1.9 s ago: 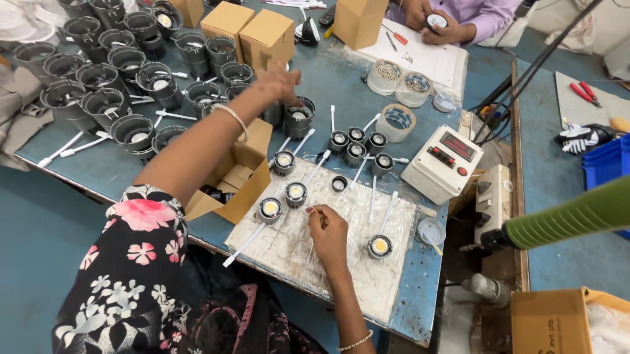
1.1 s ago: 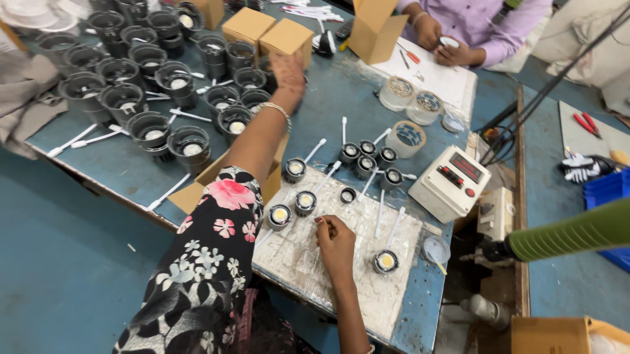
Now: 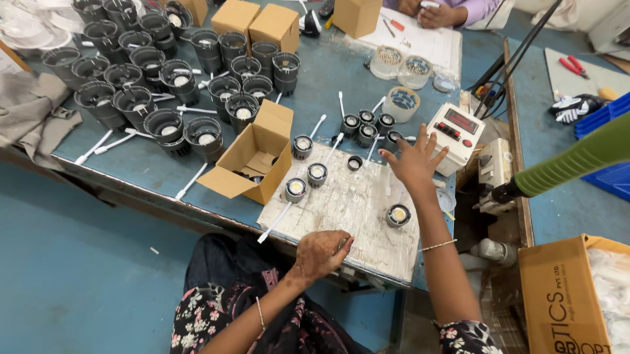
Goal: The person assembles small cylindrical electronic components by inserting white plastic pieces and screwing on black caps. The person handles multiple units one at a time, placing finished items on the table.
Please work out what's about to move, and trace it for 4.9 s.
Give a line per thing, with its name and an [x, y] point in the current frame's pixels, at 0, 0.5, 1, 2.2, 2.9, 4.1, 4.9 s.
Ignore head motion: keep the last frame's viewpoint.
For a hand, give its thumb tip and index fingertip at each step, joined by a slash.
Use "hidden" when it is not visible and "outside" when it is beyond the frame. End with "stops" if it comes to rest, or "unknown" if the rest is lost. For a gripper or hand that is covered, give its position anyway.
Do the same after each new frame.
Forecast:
small grey cylindrical LED module with white cable: [397, 215] [397, 215] [397, 215] [397, 215] [385, 218] [370, 223] [362, 226]
left hand: [352, 242]/[347, 241] [348, 243]/[342, 243] [347, 245]/[338, 247] [348, 251]/[344, 245] [348, 248]/[342, 247] [361, 242]/[361, 203] [339, 236]/[308, 178]
right hand: [380, 152]/[397, 142] [358, 139]/[373, 127] [351, 122]/[359, 114] [301, 224]/[297, 188] [359, 244]/[373, 225] [365, 235]/[377, 220] [358, 239]/[374, 226]

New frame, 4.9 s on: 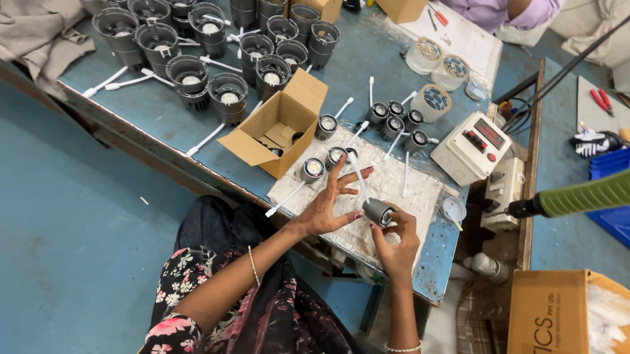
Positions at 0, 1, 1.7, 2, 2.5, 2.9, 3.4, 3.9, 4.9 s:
small grey cylindrical LED module with white cable: [378, 212] [365, 216] [365, 213] [367, 209] [378, 205] [372, 202] [362, 197] [362, 197] [368, 202]
left hand: [362, 217]/[343, 154] [363, 233]/[374, 204] [363, 230]/[373, 203] [366, 223]/[377, 197] [366, 219]/[378, 193] [362, 217]/[366, 188] [356, 208]/[348, 189] [351, 203]/[348, 187] [328, 203]/[338, 180]
right hand: [374, 224]/[394, 214] [367, 230]/[378, 215] [376, 223]/[380, 208] [378, 218]/[383, 203] [382, 218]/[387, 201] [411, 214]/[409, 204] [390, 209]/[387, 207] unknown

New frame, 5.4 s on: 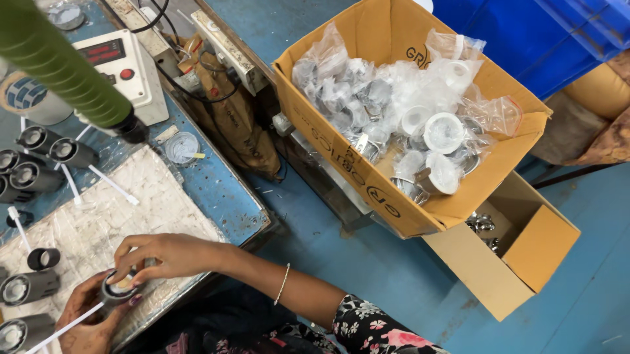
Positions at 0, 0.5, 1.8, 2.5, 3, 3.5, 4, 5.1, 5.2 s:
small grey cylindrical LED module with white cable: [118, 290] [107, 298] [110, 306] [119, 292] [110, 298] [114, 300] hidden [114, 302] [115, 302]
bunch of black ring caps: hidden hidden hidden hidden outside [41, 256] stops
black ring cap: outside outside outside outside outside outside hidden [147, 253] [138, 253]
left hand: [131, 303]/[108, 277] [128, 302]/[103, 282] [132, 310]/[83, 290] [137, 301]/[88, 282] [131, 306]/[89, 288] [135, 306]/[92, 291] [139, 299]/[105, 280] [135, 308]/[95, 292] [135, 308]/[96, 292]
right hand: [134, 289]/[114, 283] [120, 298]/[102, 289] outside outside outside outside outside [154, 246]/[151, 233] [157, 251]/[149, 239]

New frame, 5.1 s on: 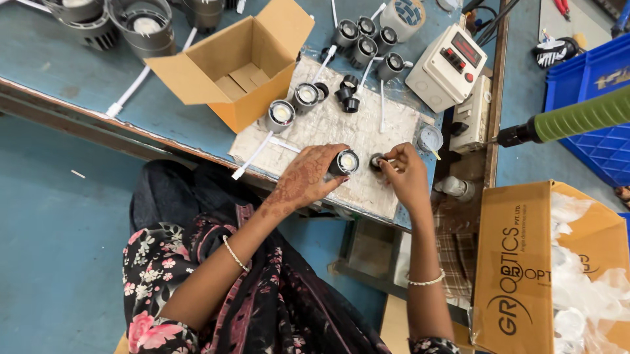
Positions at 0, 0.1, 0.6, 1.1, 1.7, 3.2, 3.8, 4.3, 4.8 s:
black ring cap: [378, 162] [378, 157] [365, 142] [360, 144] [351, 161] [351, 161] [352, 158] [354, 155] [350, 152]
right hand: [380, 162]/[389, 155] [378, 167]/[388, 158] [369, 161]/[373, 142] [361, 155]/[357, 133] [353, 172]/[357, 150] [345, 166]/[364, 155] [345, 157]/[368, 159] [345, 153]/[370, 162] [348, 155]/[368, 153]

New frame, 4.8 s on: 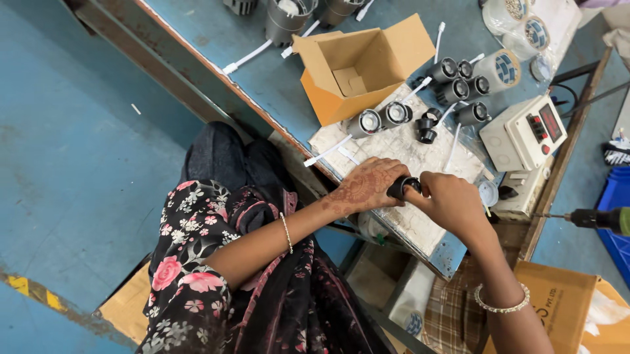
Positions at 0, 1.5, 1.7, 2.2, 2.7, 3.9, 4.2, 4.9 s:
right hand: [410, 188]/[427, 194] [407, 196]/[424, 187] [404, 199]/[423, 189] [404, 194]/[425, 192] [407, 199]/[419, 182] [403, 192]/[425, 194] [407, 199]/[422, 185] [404, 188]/[426, 197]

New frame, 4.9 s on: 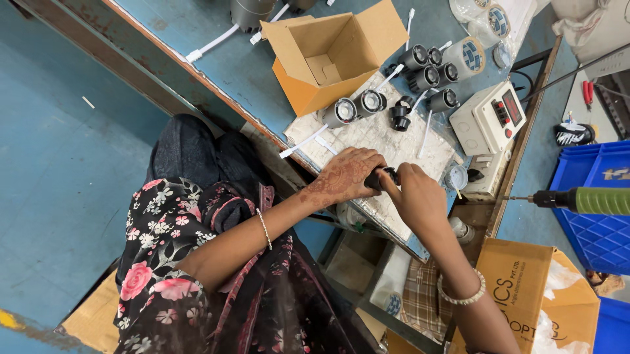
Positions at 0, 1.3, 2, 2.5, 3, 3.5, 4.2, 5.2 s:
right hand: [381, 174]/[403, 183] [381, 193]/[384, 171] [383, 197]/[383, 173] [382, 197]/[387, 175] [374, 184]/[393, 176] [382, 193]/[388, 173] [384, 195]/[380, 169] [380, 192]/[384, 168]

